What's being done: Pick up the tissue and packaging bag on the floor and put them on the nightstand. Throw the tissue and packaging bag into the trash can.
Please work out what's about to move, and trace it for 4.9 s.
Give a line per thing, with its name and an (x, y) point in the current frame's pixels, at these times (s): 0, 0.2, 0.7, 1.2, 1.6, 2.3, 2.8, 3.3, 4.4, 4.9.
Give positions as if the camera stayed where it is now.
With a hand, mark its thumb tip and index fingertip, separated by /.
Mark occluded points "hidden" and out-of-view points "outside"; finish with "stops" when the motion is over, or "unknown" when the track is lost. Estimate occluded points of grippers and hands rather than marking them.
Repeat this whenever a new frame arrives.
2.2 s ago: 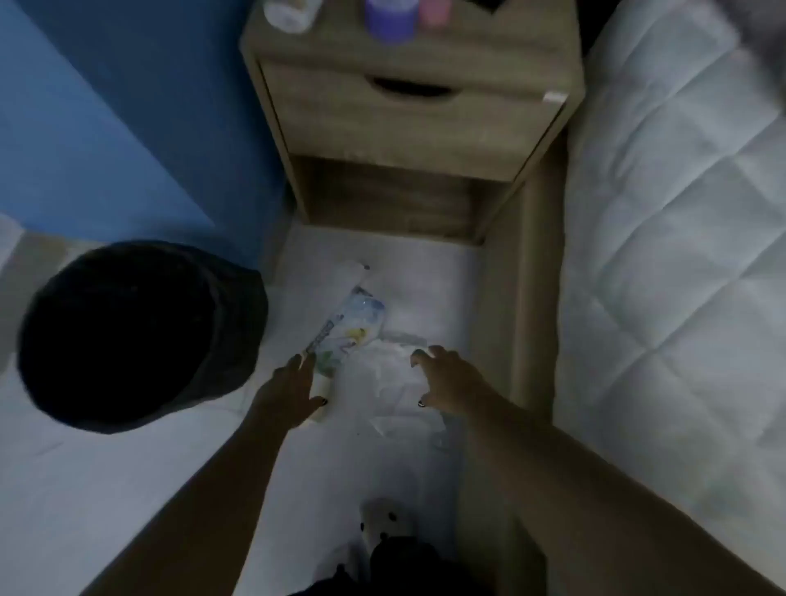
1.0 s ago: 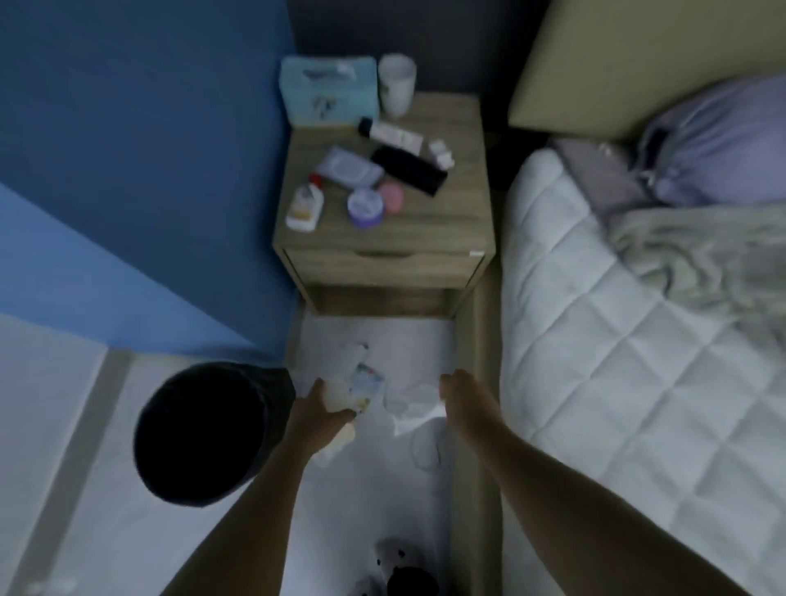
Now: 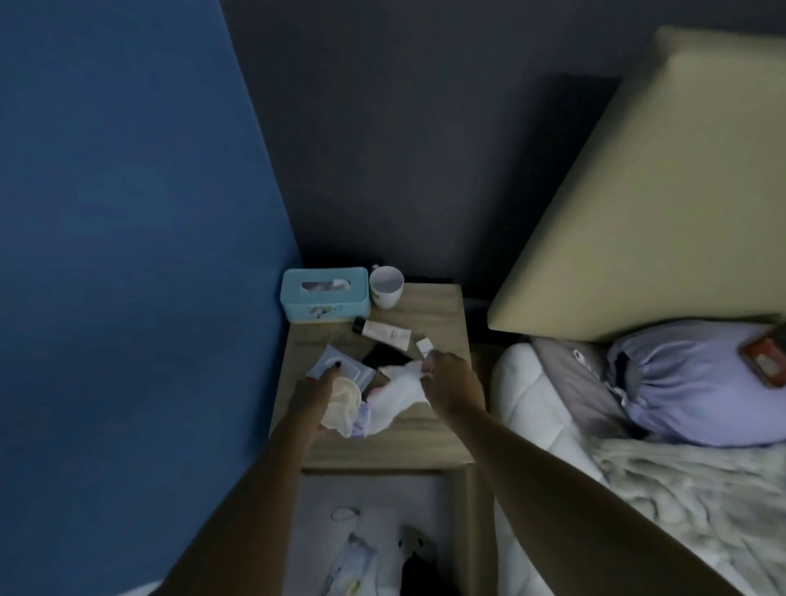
crumpled white tissue: (395, 393) (390, 350) stops
paper cup: (341, 404) (352, 370) (353, 356) (348, 351) stops
colorful scissors packaging bag: (351, 568) (351, 568) (351, 568) (351, 568) (351, 568) (351, 568) (340, 584) (327, 505) (294, 363) (316, 380)
white charging cable: outside outside outside outside outside outside outside outside (417, 374) (426, 385)
left hand: (340, 365)/(329, 382) (353, 338)/(340, 353) (355, 336)/(331, 343) (311, 430)/(299, 424) (329, 566)/(313, 545) outside/(328, 571) outside (323, 529)/(307, 545) (283, 346)/(276, 355) (313, 370)/(311, 370)
right hand: (431, 371)/(425, 367) (416, 340)/(413, 337) (403, 374)/(404, 359) (400, 473)/(400, 458) outside/(401, 586) outside outside (441, 561)/(453, 581) (420, 366)/(433, 380) (413, 404)/(422, 399)

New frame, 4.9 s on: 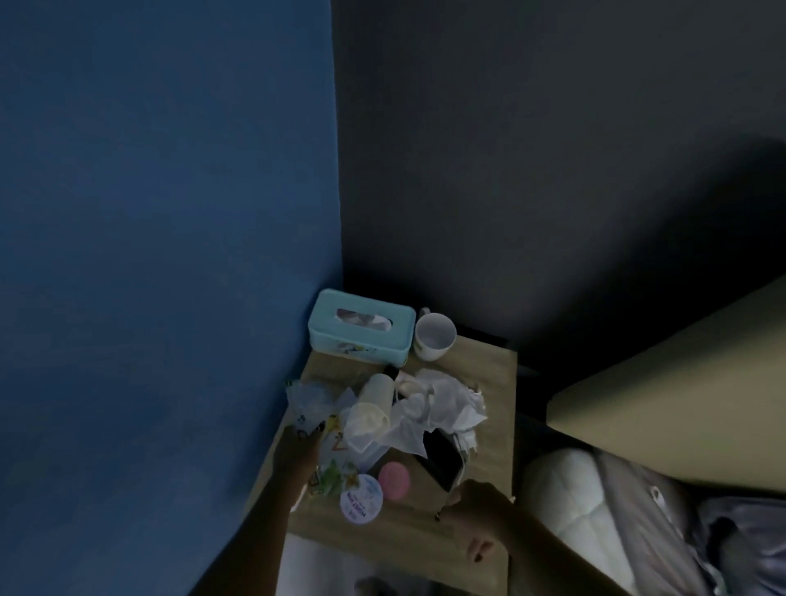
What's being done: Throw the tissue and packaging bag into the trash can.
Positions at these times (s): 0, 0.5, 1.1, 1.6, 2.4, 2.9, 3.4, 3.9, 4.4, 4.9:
crumpled white tissue: (435, 409) (435, 409) (435, 409) (435, 409) (435, 409) (422, 417) (416, 427) (430, 418) (449, 395) (438, 402)
paper cup: (370, 409) (370, 409) (370, 409) (370, 409) (370, 409) (378, 395) (378, 394) (373, 393) (374, 405) (370, 415)
white charging cable: (457, 485) (468, 502) (495, 518) outside (548, 523) (533, 513) stops
left hand: (325, 430)/(322, 433) (303, 423)/(309, 439) (325, 427)/(325, 428) (404, 512)/(397, 506) (379, 463)/(371, 463) (375, 404)/(355, 404) (377, 406)/(370, 413) (371, 411)/(367, 421) (373, 424)/(376, 442) (373, 436)/(376, 453)
right hand: (438, 514)/(450, 506) (426, 438)/(432, 457) (423, 422)/(431, 438) (491, 478)/(499, 484) (471, 404)/(462, 400) (448, 395)/(440, 395) (430, 416)/(419, 406) (438, 388)/(430, 394) (440, 364)/(436, 365) (449, 358)/(432, 366)

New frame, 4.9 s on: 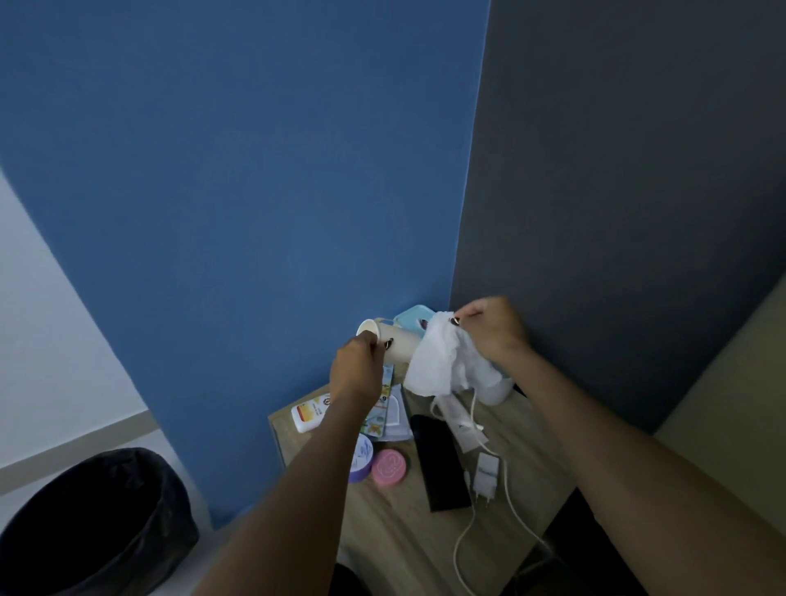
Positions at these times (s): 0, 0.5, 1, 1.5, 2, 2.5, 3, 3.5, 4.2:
crumpled white tissue: (446, 358) (433, 346) (329, 432) (92, 541) (97, 501) (100, 526) (104, 548) stops
paper cup: (387, 340) (374, 332) (221, 400) outside (36, 546) (81, 567) hidden hidden hidden
left hand: (377, 341)/(373, 355) (373, 332)/(368, 349) (222, 400)/(216, 415) outside (54, 543)/(47, 554) (50, 549)/(51, 554) (54, 521)/(52, 527) (178, 419)/(179, 419) (294, 443)/(273, 434)
right hand: (469, 320)/(452, 321) (452, 307)/(445, 306) (310, 401)/(305, 406) (74, 498)/(71, 508) (108, 473)/(95, 480) (107, 500)/(99, 505) (126, 493)/(116, 497) (305, 395)/(304, 392) (341, 423)/(367, 386)

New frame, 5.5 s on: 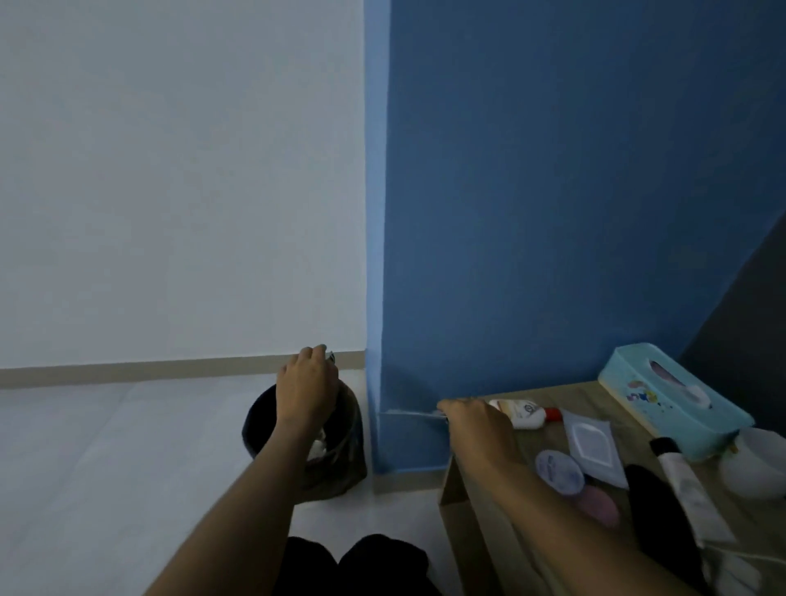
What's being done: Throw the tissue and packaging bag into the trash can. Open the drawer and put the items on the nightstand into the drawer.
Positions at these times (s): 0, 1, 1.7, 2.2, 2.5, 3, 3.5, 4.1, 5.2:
colorful scissors packaging bag: (418, 414) (325, 427) (307, 453) (314, 446) stops
wooden nightstand drawer: (500, 521) (500, 521) (500, 521) (500, 521) (500, 521) (500, 521) (500, 521) (516, 577) (447, 580)
left hand: (326, 361)/(324, 355) (260, 441)/(241, 428) (259, 443)/(237, 429) (261, 438)/(249, 429) (277, 473)/(263, 455) (428, 506)/(411, 475) (506, 521)/(486, 485) (516, 515)/(492, 479) (460, 529)/(434, 456)
right hand: (456, 418)/(444, 422) (335, 424)/(336, 426) (310, 444)/(313, 435) (337, 445)/(339, 445) (424, 496)/(417, 501) (621, 590)/(612, 585) (596, 575)/(594, 568) (600, 578)/(600, 554) (600, 576)/(600, 549)

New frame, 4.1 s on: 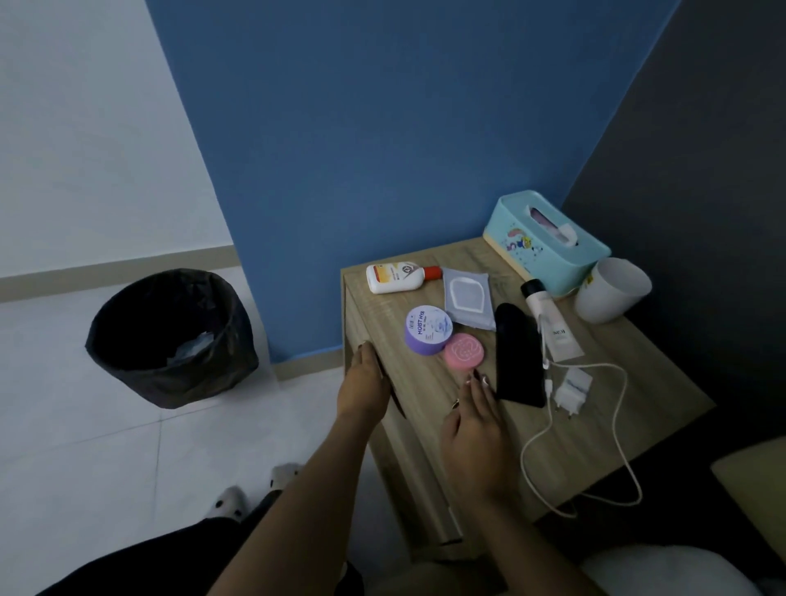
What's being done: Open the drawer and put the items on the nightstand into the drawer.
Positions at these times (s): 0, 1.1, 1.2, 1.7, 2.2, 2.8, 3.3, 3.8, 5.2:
wooden nightstand drawer: (395, 424) (333, 440) (318, 441) (297, 450) (297, 441) stops
round purple jar: (429, 329) (429, 329) (429, 329) (429, 329) (427, 329) (384, 312) (315, 365) (299, 352) (296, 356)
left hand: (393, 372)/(371, 344) (338, 395)/(303, 330) (324, 402)/(289, 334) (305, 402)/(267, 339) (293, 361)/(255, 329) (274, 344)/(245, 334) (266, 340)/(269, 337) stops
right hand: (459, 409)/(466, 390) (460, 407)/(465, 385) (460, 407)/(466, 384) (459, 407)/(465, 382) (418, 361)/(438, 329) (364, 326)/(390, 287) (306, 382)/(313, 352) (302, 364)/(303, 362) (449, 359)/(466, 338)

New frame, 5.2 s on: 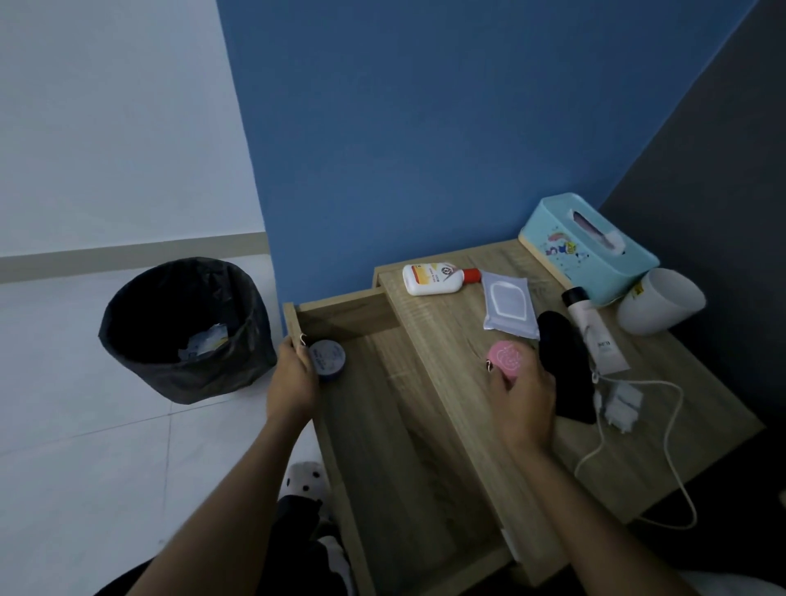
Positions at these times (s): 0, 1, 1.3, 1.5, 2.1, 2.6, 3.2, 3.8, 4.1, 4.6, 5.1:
round pink tin: (506, 359) (361, 360) (354, 354) stops
lavender wet wipes pack: (510, 305) (510, 305) (510, 305) (510, 305) (510, 305) (507, 293) (457, 274) (358, 399) (346, 410) (342, 400) (349, 410)
right hand: (495, 369)/(513, 347) (357, 359)/(358, 355) (356, 361)/(363, 340) (350, 364)/(356, 341) (421, 300)/(426, 287) (484, 305)/(518, 299) (441, 296)/(466, 278) (343, 429)/(375, 389) (330, 438)/(362, 415) (331, 423)/(362, 399) (375, 372)/(378, 372)

